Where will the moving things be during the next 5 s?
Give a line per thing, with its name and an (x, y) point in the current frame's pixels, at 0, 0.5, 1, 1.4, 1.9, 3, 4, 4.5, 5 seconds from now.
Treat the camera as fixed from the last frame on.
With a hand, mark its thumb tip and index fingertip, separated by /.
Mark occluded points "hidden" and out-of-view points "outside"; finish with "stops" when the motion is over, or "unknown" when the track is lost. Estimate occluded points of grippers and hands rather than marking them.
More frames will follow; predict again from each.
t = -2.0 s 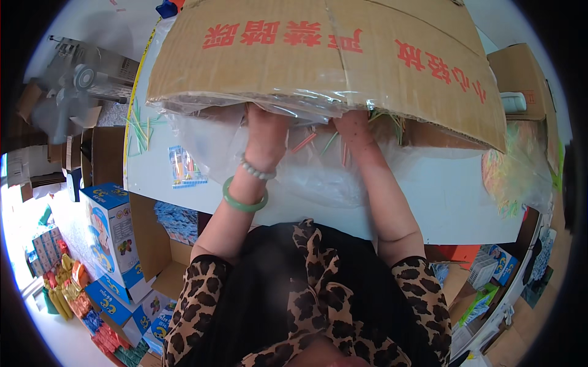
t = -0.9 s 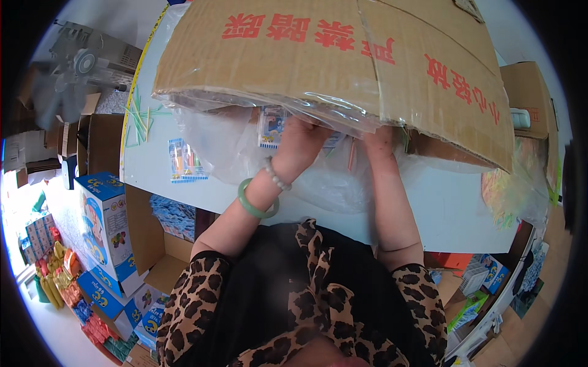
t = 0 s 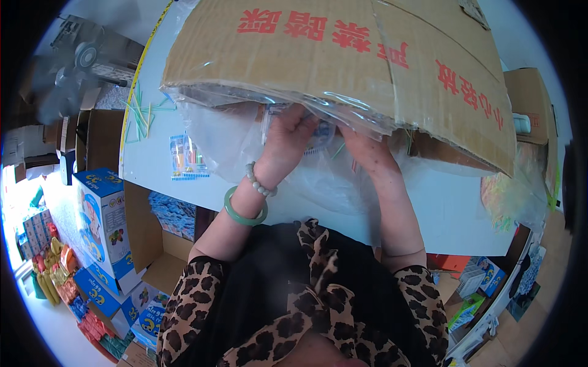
blue-edged clear candy packet: (320, 136) (310, 144) (320, 139) (329, 140) (332, 150) (325, 128) (288, 180) (197, 150) (192, 157)
bunch of pink-orange candy sticks: hidden hidden hidden (351, 126) (356, 129) (338, 127) hidden hidden (192, 156)
left hand: (314, 118)/(323, 111) (311, 127)/(312, 132) (319, 134)/(319, 136) (323, 136)/(322, 140) (329, 154)/(326, 153) (319, 127)/(329, 118) (282, 189)/(286, 185) (183, 139)/(182, 129) (316, 182)/(320, 173)
right hand: (342, 117)/(338, 107) (331, 126)/(330, 117) (347, 111)/(342, 103) (361, 118)/(358, 111) (358, 112)/(351, 113) (330, 134)/(324, 119) (300, 196)/(295, 185) (345, 131)/(348, 134) (367, 111)/(378, 103)

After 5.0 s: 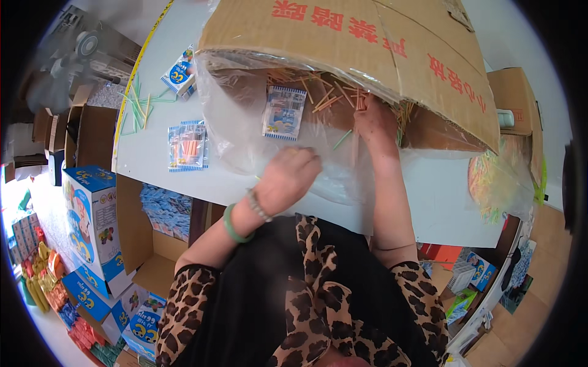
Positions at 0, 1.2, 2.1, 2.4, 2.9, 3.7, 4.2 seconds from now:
left hand: (314, 172)/(318, 162) (325, 162)/(331, 146) (319, 163)/(324, 151) (318, 166)/(326, 150) (318, 168)/(327, 151) (335, 101)/(332, 90) (321, 106)/(319, 97)
right hand: (359, 107)/(368, 101) (349, 77)/(349, 65) (336, 65)/(339, 56) (362, 76)/(365, 59) (339, 66)/(341, 56) (332, 96)/(334, 88) (330, 100)/(327, 93)

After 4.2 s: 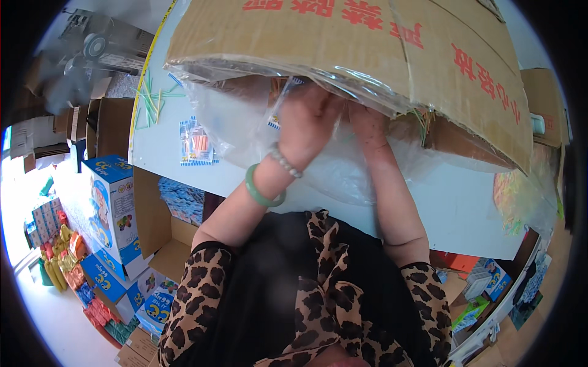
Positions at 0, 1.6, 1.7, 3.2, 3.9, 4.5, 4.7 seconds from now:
blue-edged clear candy packet: (286, 99) (317, 128) (316, 126) (326, 143) (295, 168) (204, 144) (202, 150)
bunch of multicolored candy sticks: hidden hidden hidden hidden (290, 172) (219, 156) (202, 153)
left hand: (333, 100)/(332, 90) (313, 127)/(305, 128) (312, 127)/(303, 128) (334, 135)/(339, 125) (297, 173)/(301, 161) (189, 133)/(180, 125) (274, 174)/(270, 169)
right hand: (346, 92)/(344, 85) (331, 116)/(332, 116) (331, 115)/(332, 115) (336, 117)/(331, 112) (313, 173)/(308, 162) (308, 111)/(326, 102) (317, 109)/(327, 106)

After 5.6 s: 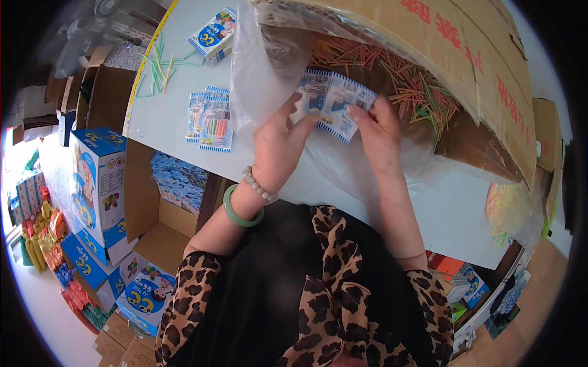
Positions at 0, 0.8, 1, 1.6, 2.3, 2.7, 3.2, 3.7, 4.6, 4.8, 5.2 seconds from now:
blue-edged clear candy packet: (345, 108) (334, 126) (334, 129) (357, 106) (372, 97) (370, 143) (353, 142) (399, 107) (352, 103) (352, 104) (355, 111)
left hand: (311, 118)/(297, 102) (331, 123)/(336, 116) (332, 126)/(336, 122) (349, 102)/(357, 92) (365, 89)/(374, 79) (370, 143)/(374, 141) (353, 139)/(357, 137) (383, 105)/(384, 97) (346, 93)/(348, 96) (346, 100)/(343, 105) (348, 110)/(336, 114)
right hand: (350, 109)/(349, 103) (347, 47)/(346, 25) (342, 45)/(341, 25) (391, 84)/(386, 78) (377, 85)/(375, 74) (387, 53)/(390, 38) (394, 71)/(394, 57) (359, 91)/(362, 81) (380, 96)/(377, 90) (391, 96)/(385, 92) (393, 100)/(386, 95)

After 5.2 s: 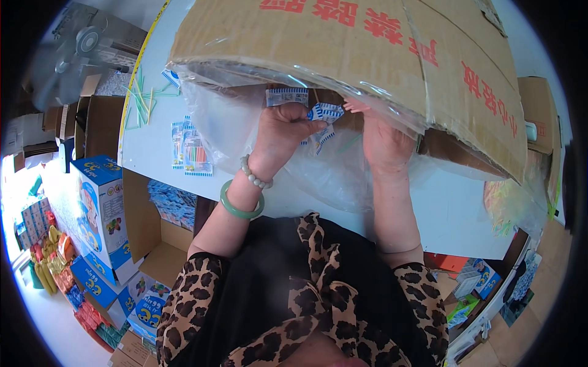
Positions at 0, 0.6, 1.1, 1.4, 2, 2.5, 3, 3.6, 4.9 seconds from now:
blue-edged clear candy packet: (322, 126) (328, 127) (329, 133) (322, 134) (325, 132) (328, 123) (333, 165) (210, 172) (195, 148)
bunch of pink candy sticks: (356, 106) (347, 107) (348, 113) (343, 117) (343, 119) (331, 121) (335, 162) (213, 175) (196, 149)
left hand: (321, 124)/(308, 129) (323, 121)/(326, 128) (321, 125)/(327, 127) (316, 124)/(321, 118) (316, 125)/(322, 118) (311, 120)/(325, 118) (319, 166)/(325, 150) (211, 161)/(211, 157) (328, 106)/(328, 96)
right hand: (364, 108)/(358, 102) (353, 109)/(343, 104) (356, 110)/(349, 112) (348, 109)/(342, 109) (352, 114)/(342, 105) (338, 131)/(334, 115) (330, 161)/(325, 149) (300, 161)/(298, 151) (355, 85)/(353, 77)

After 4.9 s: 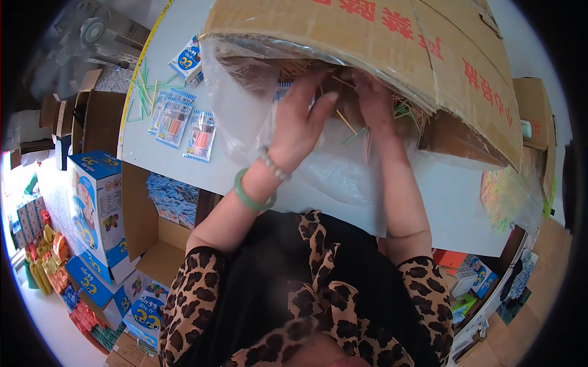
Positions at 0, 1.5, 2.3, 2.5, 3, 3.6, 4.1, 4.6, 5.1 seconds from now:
blue-edged clear candy packet: (285, 94) (274, 112) (319, 132) (323, 137) (330, 146) (337, 148) (332, 129) (306, 163) (196, 136)
bunch of pink candy sticks: hidden hidden hidden hidden (355, 114) (354, 133) (336, 130) (308, 170) hidden
left hand: (332, 100)/(332, 91) (267, 116)/(261, 115) (316, 134)/(316, 130) (321, 138)/(314, 140) (328, 141)/(321, 141) (335, 144)/(329, 145) (318, 126)/(326, 122) (298, 162)/(308, 147) (183, 131)/(182, 127)
right hand: (354, 83)/(353, 75) (350, 84)/(349, 72) (329, 136)/(326, 131) (332, 134)/(329, 128) (380, 96)/(368, 89) (378, 115)/(368, 115) (332, 145)/(335, 116) (325, 164)/(323, 157) (301, 120)/(318, 115)

